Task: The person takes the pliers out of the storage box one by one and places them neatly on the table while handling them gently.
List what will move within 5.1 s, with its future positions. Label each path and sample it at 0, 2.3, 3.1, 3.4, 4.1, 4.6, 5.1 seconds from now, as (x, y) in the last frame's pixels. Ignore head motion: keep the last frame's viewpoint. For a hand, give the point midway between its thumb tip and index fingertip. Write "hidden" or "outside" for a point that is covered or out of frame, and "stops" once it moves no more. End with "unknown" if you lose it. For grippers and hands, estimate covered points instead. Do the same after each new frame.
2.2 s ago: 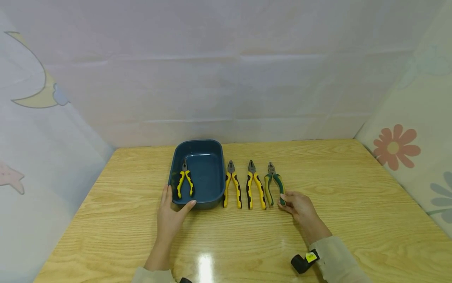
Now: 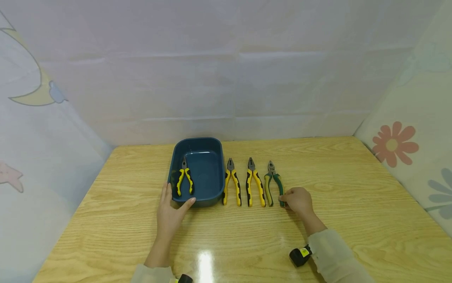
right hand: (286, 200) (243, 180) (227, 176) (222, 177) (213, 174) (208, 174) (203, 174)

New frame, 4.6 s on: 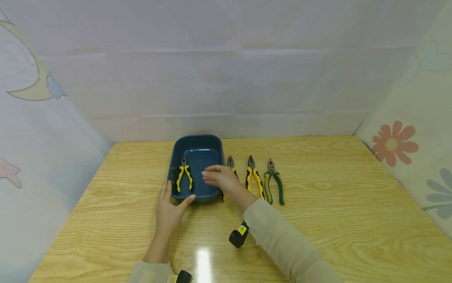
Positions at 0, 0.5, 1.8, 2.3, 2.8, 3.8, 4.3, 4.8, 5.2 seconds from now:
yellow and black needle-nose pliers: (184, 172) (184, 172) (184, 172) (185, 172) (185, 172) (185, 174) (184, 171) (186, 166) (188, 163)
right hand: (208, 171) (203, 172) (193, 179) (194, 177) (194, 179) (193, 183) (194, 181) (197, 178) (199, 176)

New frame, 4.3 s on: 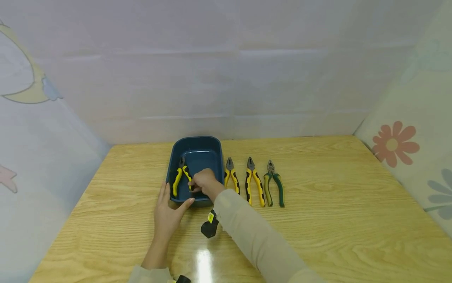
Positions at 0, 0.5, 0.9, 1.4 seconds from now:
yellow and black needle-nose pliers: (182, 173) (185, 168) (187, 165) (191, 166)
right hand: (193, 183) (196, 180) (198, 178) (205, 177)

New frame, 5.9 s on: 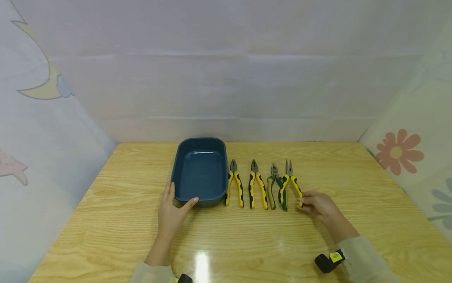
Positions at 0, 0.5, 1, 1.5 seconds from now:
yellow and black needle-nose pliers: (290, 182) (296, 182) (299, 185) (298, 185)
right hand: (305, 198) (312, 198) stops

